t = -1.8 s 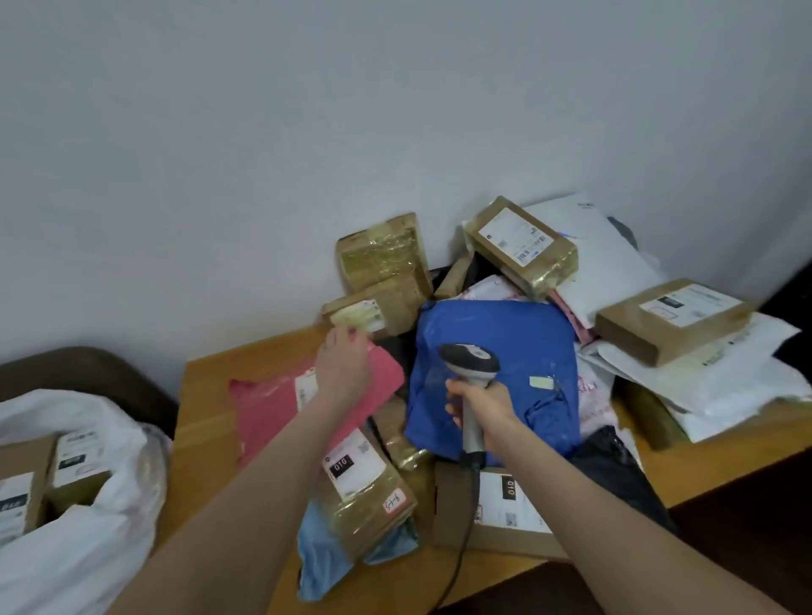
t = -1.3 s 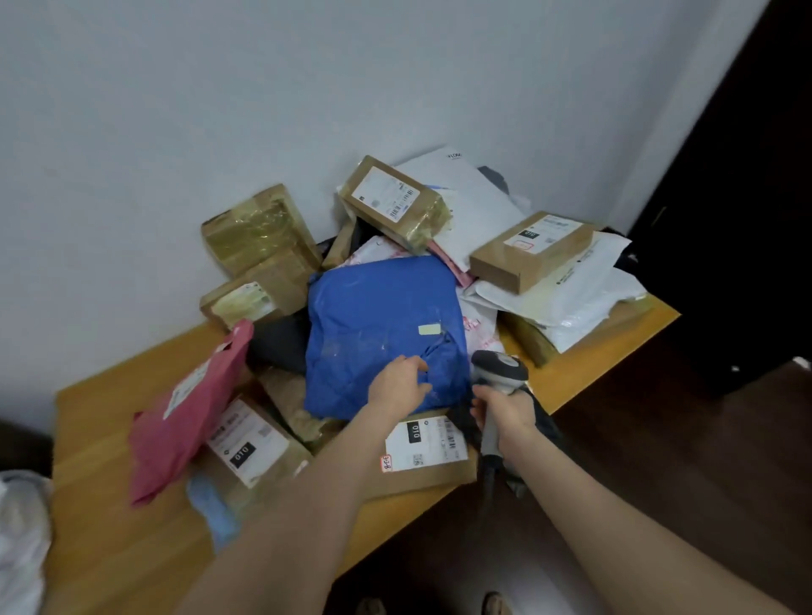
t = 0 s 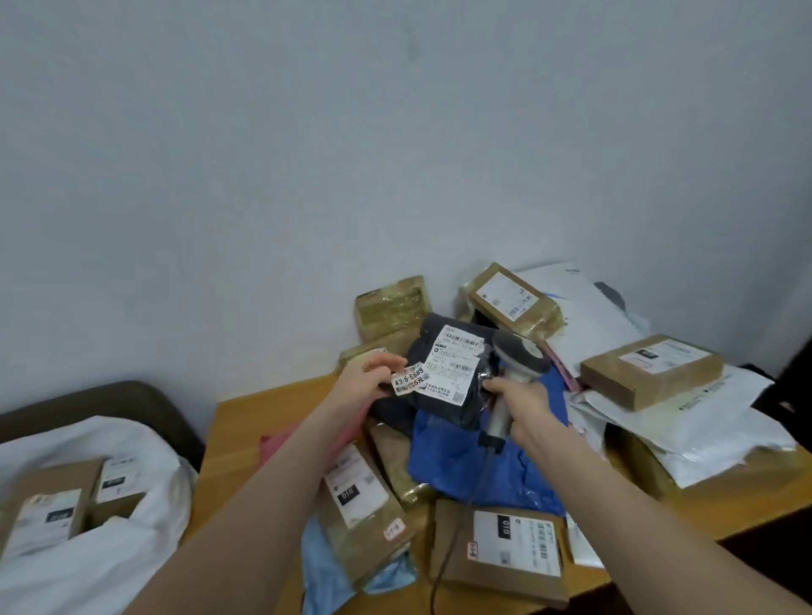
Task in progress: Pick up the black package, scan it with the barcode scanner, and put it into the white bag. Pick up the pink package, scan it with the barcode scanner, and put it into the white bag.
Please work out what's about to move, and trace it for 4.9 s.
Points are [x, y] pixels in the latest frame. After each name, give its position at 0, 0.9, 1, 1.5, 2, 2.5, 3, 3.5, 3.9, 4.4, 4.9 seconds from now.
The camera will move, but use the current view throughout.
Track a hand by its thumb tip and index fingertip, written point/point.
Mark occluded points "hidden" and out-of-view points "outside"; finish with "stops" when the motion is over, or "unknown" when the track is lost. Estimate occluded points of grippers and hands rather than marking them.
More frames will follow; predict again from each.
black package: [449, 370] [281, 390] [272, 393] [254, 404] [241, 409] [75, 438] [80, 505] [71, 508] stops
pink package: [289, 446] [289, 446] [289, 446] [289, 446] [289, 446] [289, 446] [289, 446] [289, 446] [308, 426] [309, 429] [298, 409]
barcode scanner: [514, 372] [342, 415] [328, 425] [304, 437] [288, 426] [140, 424] [142, 442] [251, 405] [385, 386] [356, 418] [352, 411]
left hand: [389, 383]/[406, 369] [258, 398]/[263, 393] [250, 401]/[254, 396] [227, 414]/[231, 409] [214, 420]/[217, 414] [28, 450]/[36, 445] [47, 509]/[20, 505] [209, 419]/[206, 399] [323, 458]/[330, 425] [288, 446]/[267, 426] [277, 425]/[270, 436]
right hand: [484, 387]/[492, 382] [321, 434]/[321, 439] [306, 449]/[304, 457] [287, 465]/[284, 477] [268, 453]/[267, 460] [122, 449]/[117, 454] [120, 465]/[120, 464] [233, 422]/[228, 427] [361, 394]/[366, 403] [333, 433]/[347, 427] [332, 430]/[342, 423]

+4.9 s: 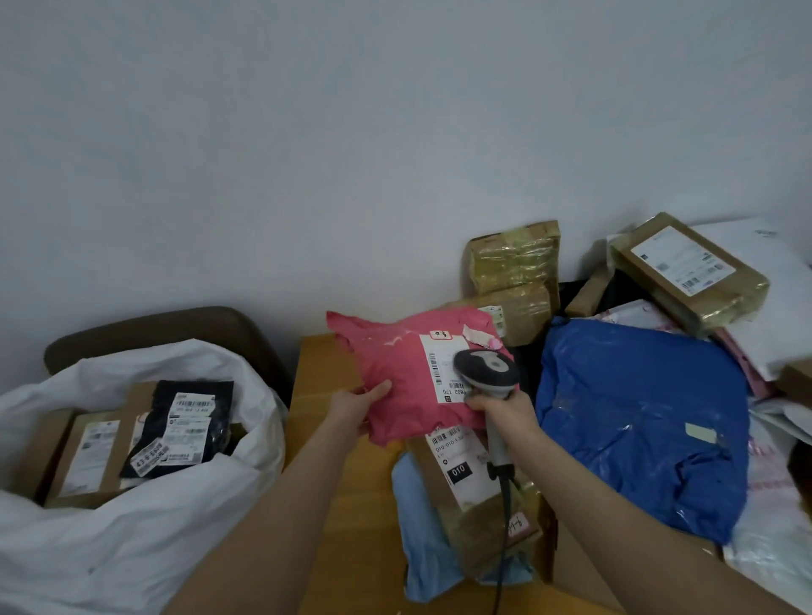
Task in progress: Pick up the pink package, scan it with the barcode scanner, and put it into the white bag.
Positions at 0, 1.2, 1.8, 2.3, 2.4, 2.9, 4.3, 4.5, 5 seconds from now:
pink package: [419, 372] [474, 349] [485, 348] [496, 333] [494, 334] [457, 314] [398, 329] [329, 334] [77, 402]
barcode scanner: [487, 385] [530, 384] [543, 387] [552, 384] [558, 387] [535, 436] [480, 433] [396, 397] [108, 386]
left hand: [393, 385]/[378, 391] [457, 369]/[431, 384] [454, 363]/[445, 377] [460, 367]/[451, 372] [450, 365]/[442, 368] [412, 361]/[412, 365] [359, 377]/[358, 380] [286, 383]/[285, 384] [37, 427]/[41, 433]
right hand: [462, 404]/[474, 397] [498, 399]/[519, 390] [511, 403]/[529, 392] [523, 396]/[538, 387] [526, 395]/[546, 387] [508, 461]/[511, 470] [452, 462]/[457, 477] [371, 428]/[379, 436] [85, 406]/[95, 405]

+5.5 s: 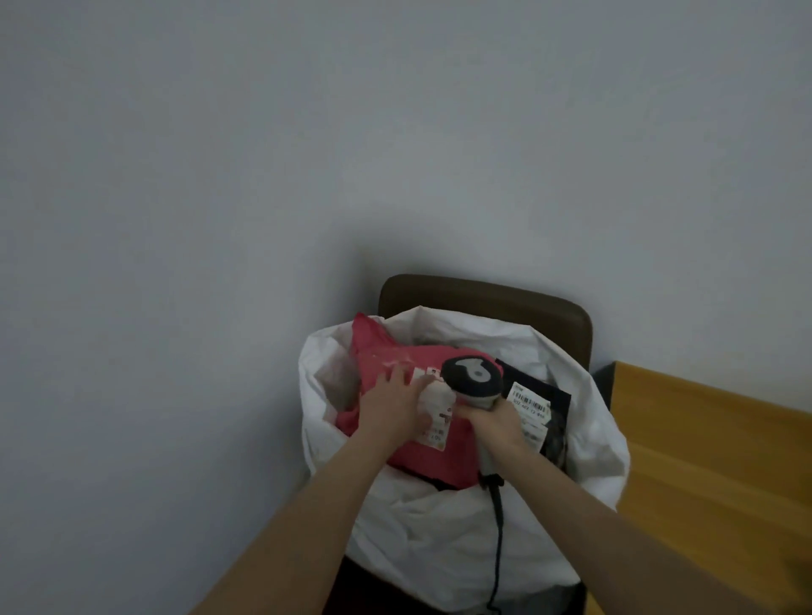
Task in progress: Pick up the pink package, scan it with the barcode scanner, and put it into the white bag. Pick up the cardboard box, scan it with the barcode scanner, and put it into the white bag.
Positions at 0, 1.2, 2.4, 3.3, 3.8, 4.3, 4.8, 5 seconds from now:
barcode scanner: [473, 392] outside outside outside outside outside outside outside
left hand: [428, 407]/[427, 374] outside outside outside outside outside outside outside
right hand: [451, 410]/[458, 400] outside outside outside outside outside outside outside

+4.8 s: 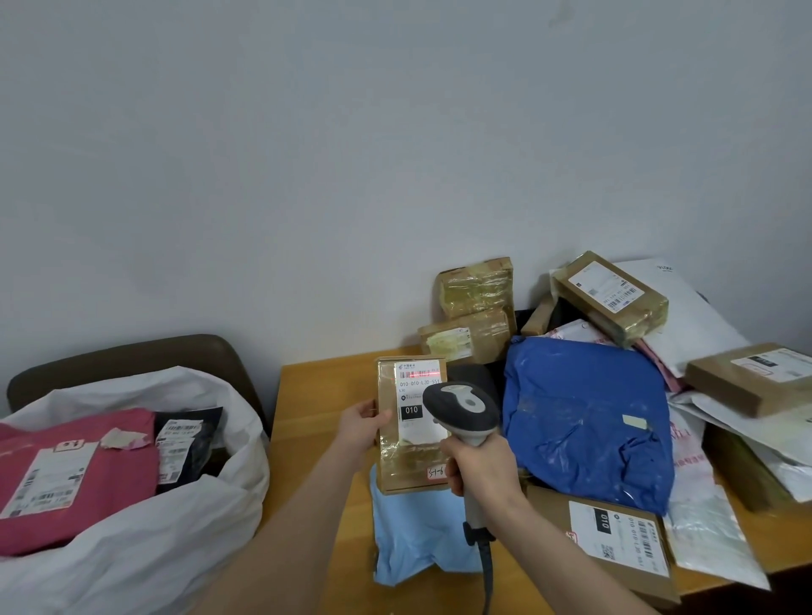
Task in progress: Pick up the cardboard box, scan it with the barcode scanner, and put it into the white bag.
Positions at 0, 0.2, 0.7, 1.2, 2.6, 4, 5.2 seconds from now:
tape-wrapped cardboard box: [414, 424] [411, 422] [372, 426] [160, 421] [24, 430] [20, 434] [51, 431]
barcode scanner: [464, 422] [460, 419] [420, 397] [240, 380] [75, 395] [76, 400] [278, 407]
large white bag: [129, 497] [129, 497] [129, 497] [129, 497] [144, 495] [106, 478] [67, 482]
left hand: [391, 414]/[375, 405] [388, 413]/[370, 403] [347, 420]/[336, 415] [114, 418]/[113, 415] [32, 394]/[25, 410] [8, 350]/[17, 353] [190, 337]/[196, 339]
right hand: [444, 447]/[445, 460] [440, 446]/[442, 462] [401, 426]/[399, 430] [221, 408]/[220, 410] [61, 414]/[71, 409] [56, 423]/[67, 417] [255, 420]/[263, 421]

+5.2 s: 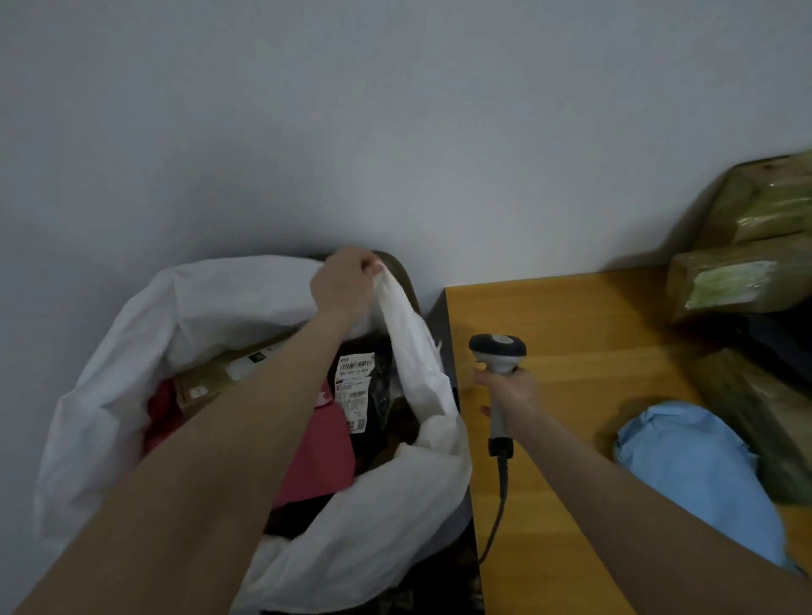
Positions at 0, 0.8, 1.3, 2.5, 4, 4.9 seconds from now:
pink package: [304, 454] [304, 454] [304, 454] [304, 454] [190, 488] [186, 586]
barcode scanner: [499, 363] [492, 363] [437, 420] [393, 279] [455, 390] outside
large white bag: [260, 431] [290, 431] [299, 426] [327, 398] [298, 367] [298, 367]
left hand: [372, 259]/[375, 261] [375, 518]/[367, 478] [341, 526]/[325, 540] [8, 335]/[21, 351] [260, 439]/[275, 415] [758, 498]/[752, 448]
right hand: [468, 376]/[479, 379] [451, 385]/[463, 384] [394, 445]/[430, 425] [374, 316]/[385, 299] [431, 426]/[440, 425] outside

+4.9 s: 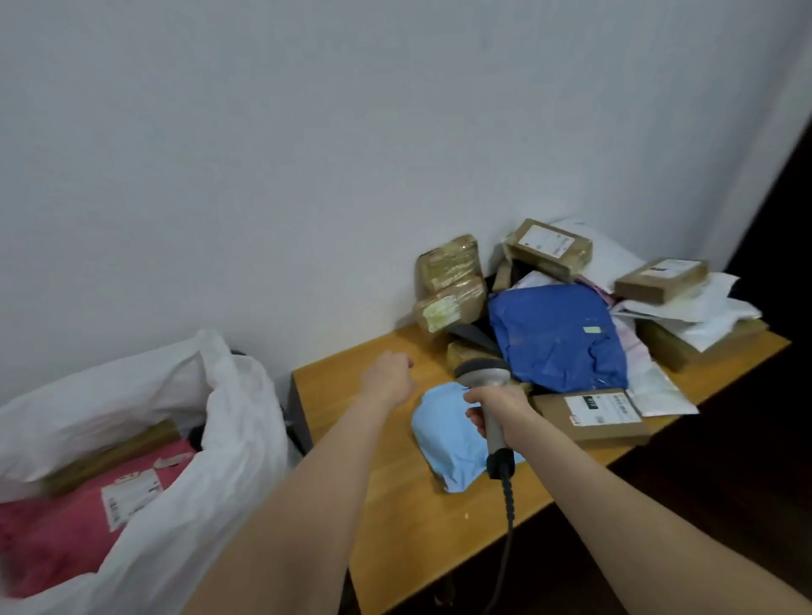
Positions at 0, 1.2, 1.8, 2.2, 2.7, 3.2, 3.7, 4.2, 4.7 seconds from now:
plain cardboard box with label: hidden [674, 267] [672, 264] [641, 255] [582, 289] [563, 295] [560, 299] [488, 303] [263, 327]
barcode scanner: [485, 384] [714, 264] [725, 258] [694, 252] [632, 262] [622, 265] [624, 264] [533, 276] [318, 311]
left hand: [407, 373]/[409, 358] [645, 272]/[615, 262] [641, 263]/[634, 266] [624, 260]/[616, 259] [577, 297]/[560, 295] [558, 305]/[536, 303] [555, 309]/[535, 307] [473, 319]/[452, 326] [245, 345]/[234, 354]
right hand: [464, 403]/[469, 408] [694, 274]/[695, 276] [699, 266]/[703, 266] [670, 263]/[673, 263] [623, 278]/[623, 280] [615, 280]/[616, 284] [614, 280]/[615, 284] [522, 294]/[522, 296] [301, 331]/[304, 334]

